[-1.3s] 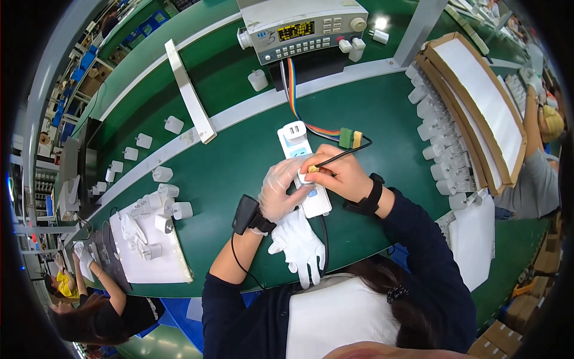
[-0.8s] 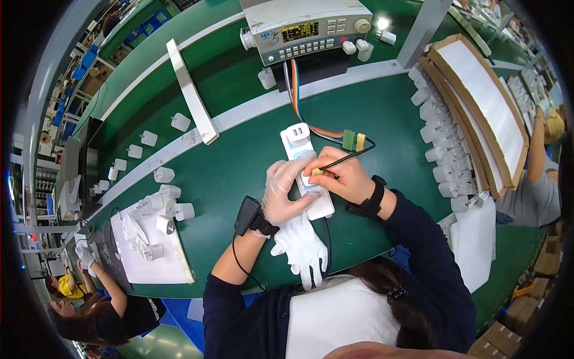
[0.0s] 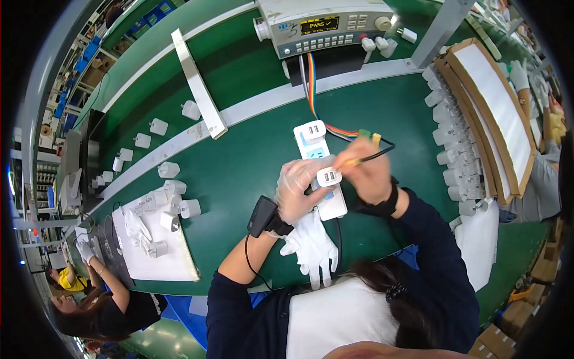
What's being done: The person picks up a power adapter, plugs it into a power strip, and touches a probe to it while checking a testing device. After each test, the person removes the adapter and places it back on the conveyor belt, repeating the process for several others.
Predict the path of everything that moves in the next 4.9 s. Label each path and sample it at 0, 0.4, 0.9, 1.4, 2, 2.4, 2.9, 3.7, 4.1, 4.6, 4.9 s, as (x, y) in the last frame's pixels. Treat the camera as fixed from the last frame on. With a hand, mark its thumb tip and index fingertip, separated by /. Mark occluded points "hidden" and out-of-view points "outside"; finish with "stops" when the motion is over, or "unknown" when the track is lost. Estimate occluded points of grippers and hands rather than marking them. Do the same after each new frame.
test probe with yellow plug and black cable: (352, 162) (319, 111) (321, 120) (312, 115) (311, 119) (341, 101) (332, 168) (326, 171) (326, 170) (320, 172) (320, 173)
white USB power adapter: (329, 177) (273, 133) (250, 81) (250, 81) (250, 81) (250, 81) (250, 81) (250, 81) hidden hidden hidden
white USB power adapter: (191, 110) (191, 110) (246, 132) (286, 148) (326, 177) (326, 177) (326, 177) (326, 177) hidden hidden hidden
left hand: (328, 187)/(328, 162) (285, 147)/(271, 116) (216, 85)/(213, 82) (287, 157)/(284, 134) (307, 167)/(299, 137) (314, 142)/(310, 117) (300, 134)/(295, 110) (194, 137)/(193, 136) (332, 81)/(335, 77) (343, 58)/(344, 42) (342, 59)/(341, 52)
right hand: (341, 166)/(335, 161) (315, 119)/(315, 119) (315, 128)/(315, 128) (309, 123)/(307, 122) (306, 129)/(305, 123) (327, 110)/(321, 112) (327, 175)/(326, 172) (321, 180)/(318, 175) (321, 178)/(319, 172) (314, 185)/(315, 176) (316, 183)/(315, 176)

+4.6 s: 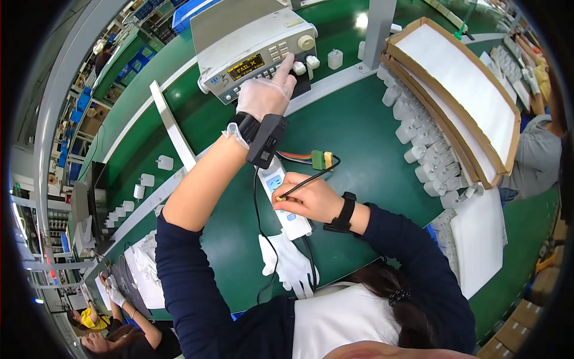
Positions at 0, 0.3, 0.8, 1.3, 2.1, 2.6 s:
test probe with yellow plug and black cable: (281, 197) (281, 198) (282, 194) (290, 193) (293, 196) (280, 144)
left hand: (285, 86)/(286, 69) (285, 87)/(282, 81) (274, 199)/(271, 176) (296, 209)/(293, 184) (297, 209)/(291, 189) (300, 208)/(298, 186)
right hand: (276, 209)/(277, 202) (278, 207)/(277, 202) (281, 205)/(278, 198) (285, 203)/(281, 196) (288, 201)/(286, 197) (274, 151)/(269, 153)

